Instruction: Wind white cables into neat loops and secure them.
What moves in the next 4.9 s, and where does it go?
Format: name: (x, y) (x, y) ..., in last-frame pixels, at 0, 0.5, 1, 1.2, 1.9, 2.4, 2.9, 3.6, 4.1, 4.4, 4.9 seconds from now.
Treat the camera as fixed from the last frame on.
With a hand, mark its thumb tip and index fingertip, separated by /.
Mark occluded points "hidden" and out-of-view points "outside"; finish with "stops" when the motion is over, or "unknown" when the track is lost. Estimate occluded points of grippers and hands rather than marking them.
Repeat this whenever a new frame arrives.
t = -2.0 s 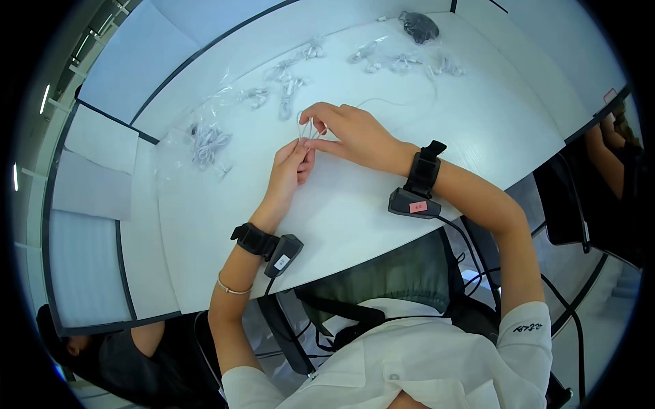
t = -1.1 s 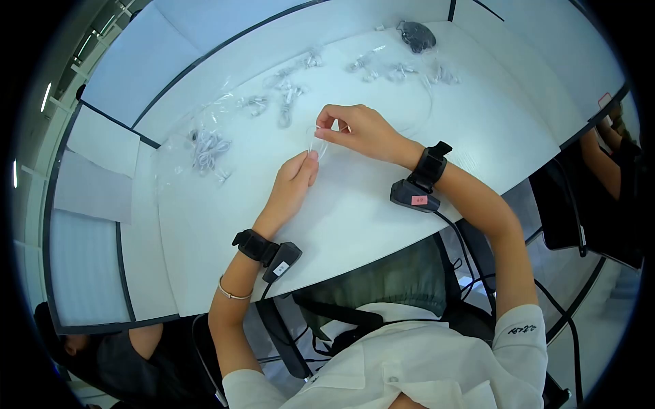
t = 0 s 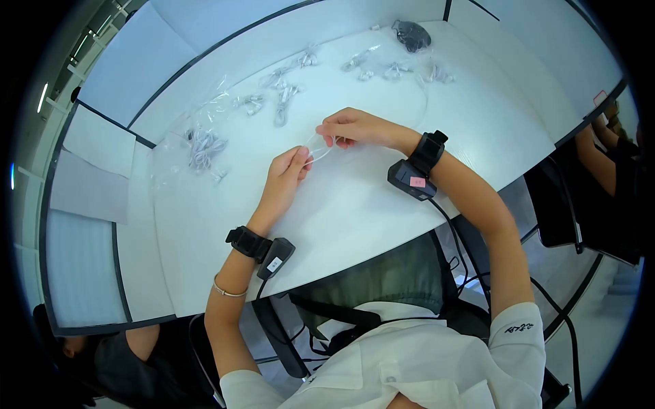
white cable: (319, 150) (316, 150) (317, 147) (311, 140) (301, 134) (315, 146) stops
left hand: (305, 147)/(311, 167) (303, 146)/(309, 169) (305, 148)/(308, 172) (298, 142)/(300, 166) (284, 138)/(287, 161) (309, 151)/(308, 170) (304, 146)/(303, 168) (299, 147)/(293, 170) (307, 149)/(309, 174) (307, 151)/(305, 174) (304, 148)/(304, 170)
right hand: (318, 130)/(336, 148) (316, 123)/(326, 136) (316, 127)/(326, 134) (318, 123)/(325, 125) (327, 130)/(324, 127) (318, 137)/(317, 134) (311, 133)/(327, 142) (322, 135)/(322, 144) (317, 129)/(316, 134) (316, 127)/(317, 135) (316, 130)/(321, 136)

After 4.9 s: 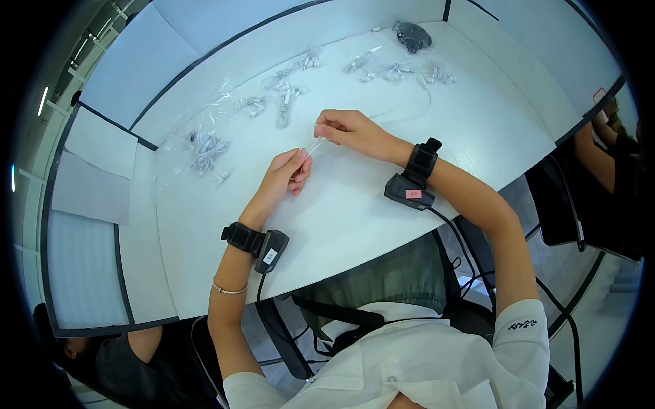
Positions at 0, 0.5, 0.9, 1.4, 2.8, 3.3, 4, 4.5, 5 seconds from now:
white cable: (313, 146) (294, 155) (288, 155) (277, 142) (305, 157) (301, 152) (307, 141) (298, 133) (297, 145)
left hand: (304, 148)/(305, 170) (287, 139)/(299, 155) (273, 137)/(286, 150) (264, 134)/(273, 157) (307, 148)/(314, 172) (301, 146)/(310, 168) (302, 147)/(296, 171) (292, 140)/(293, 163) (287, 138)/(289, 165)
right hand: (316, 131)/(322, 137) (318, 147)/(321, 147) (327, 145)/(342, 145) (321, 125)/(353, 131) (313, 149)/(318, 146) (317, 135)/(310, 123) (316, 129)/(322, 129) (321, 130)/(325, 128) (310, 134)/(311, 135)

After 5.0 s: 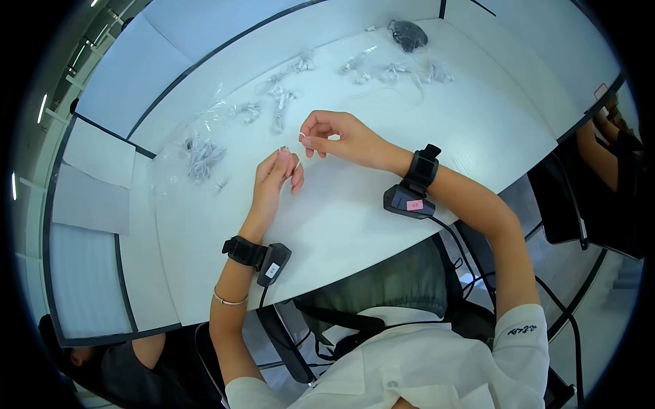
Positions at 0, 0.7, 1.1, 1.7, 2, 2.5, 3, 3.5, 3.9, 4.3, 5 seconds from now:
white cable: (293, 153) (303, 147) (301, 147) (303, 147) (309, 150) (274, 149) (276, 156) (284, 167) (284, 171) (290, 168) (296, 157)
left hand: (283, 146)/(285, 174) (303, 155)/(292, 172) (302, 157)/(295, 173) (301, 157)/(297, 162) (309, 160)/(308, 174) (267, 138)/(277, 158) (260, 138)/(274, 148) (271, 144)/(286, 158) (273, 146)/(283, 162) (282, 149)/(293, 164) (295, 154)/(303, 170)
right hand: (306, 141)/(307, 142) (307, 143)/(306, 139) (308, 134)/(303, 138) (305, 131)/(301, 131) (306, 133)/(301, 130) (300, 139)/(287, 135) (298, 165)/(302, 165) (299, 177)/(288, 167) (313, 176)/(312, 170) (302, 174)/(307, 167) (304, 160)/(310, 152)

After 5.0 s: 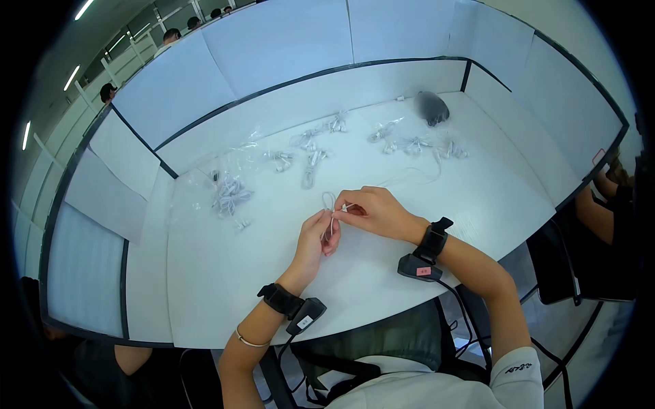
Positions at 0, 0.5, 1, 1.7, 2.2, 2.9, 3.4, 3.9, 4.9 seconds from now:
left hand: (329, 210)/(334, 226) (328, 209)/(331, 227) (329, 209)/(331, 228) (330, 211)/(332, 231) (331, 212)/(324, 234) (326, 205)/(348, 215) (329, 203)/(337, 230) (324, 202)/(327, 227) (321, 200)/(320, 225)
right hand: (338, 217)/(343, 210) (340, 216)/(343, 211) (341, 215)/(344, 212) (343, 205)/(345, 201) (343, 207)/(333, 198) (343, 202)/(348, 204) (342, 200)/(346, 199) (349, 192)/(350, 191) (349, 200)/(348, 198)

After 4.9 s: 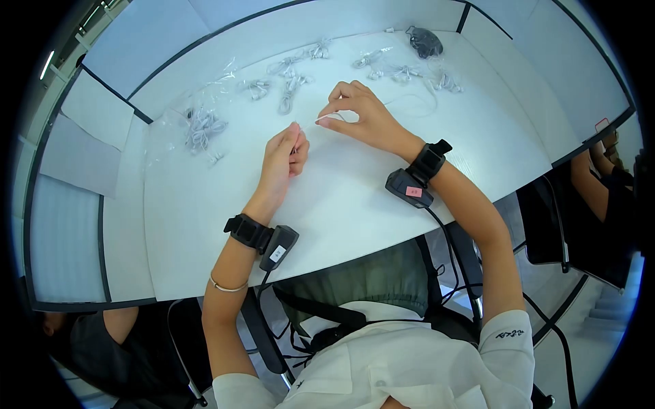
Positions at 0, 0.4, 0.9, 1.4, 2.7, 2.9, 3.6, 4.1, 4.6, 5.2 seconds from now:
white cable: (305, 127) (311, 122) (311, 120) (311, 125) (310, 134) (309, 134) (315, 129) (326, 128) (278, 142) (297, 137)
left hand: (294, 121)/(294, 148) (301, 125)/(298, 152) (299, 128)/(295, 144) (299, 121)/(318, 143) (301, 123)/(323, 137) (301, 122)/(319, 144) (303, 120)/(300, 155) (318, 123)/(312, 154) (265, 117)/(271, 139) (289, 123)/(298, 145)
right hand: (326, 121)/(325, 120) (327, 116)/(330, 127) (324, 115)/(322, 122) (321, 117)/(312, 117) (321, 113)/(329, 134) (320, 115)/(320, 133) (328, 107)/(339, 124) (337, 99)/(352, 116) (313, 145)/(313, 151) (310, 151)/(311, 145)

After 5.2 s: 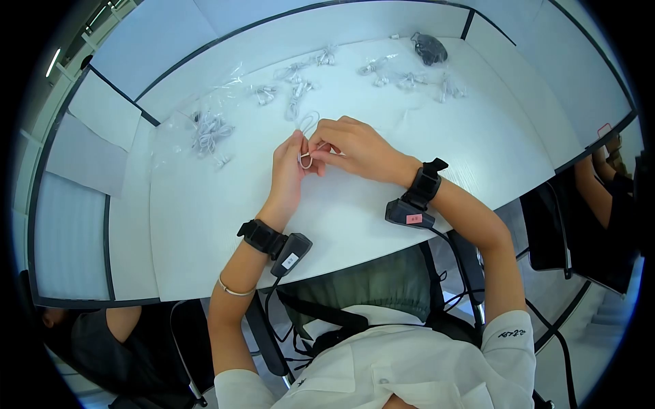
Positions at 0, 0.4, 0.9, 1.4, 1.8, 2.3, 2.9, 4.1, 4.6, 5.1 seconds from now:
white cable: (305, 143) (309, 145) (312, 142) (316, 140) (315, 137) (316, 139) (317, 145) (321, 147) (321, 141) (328, 142)
left hand: (297, 129)/(306, 151) (305, 137)/(319, 148) (304, 134)/(316, 151) (308, 132)/(326, 156) (306, 131)/(299, 159) (307, 137)/(298, 163) (309, 138)/(302, 164) (315, 141)/(309, 166) (315, 140)/(314, 161) (320, 145)/(318, 158)
right hand: (318, 157)/(319, 151) (319, 152)/(319, 146) (326, 140)/(322, 130) (328, 129)/(316, 108) (329, 133)/(316, 110) (329, 133)/(326, 130) (332, 130)/(337, 144) (327, 131)/(352, 137) (328, 129)/(331, 130) (335, 122)/(322, 115)

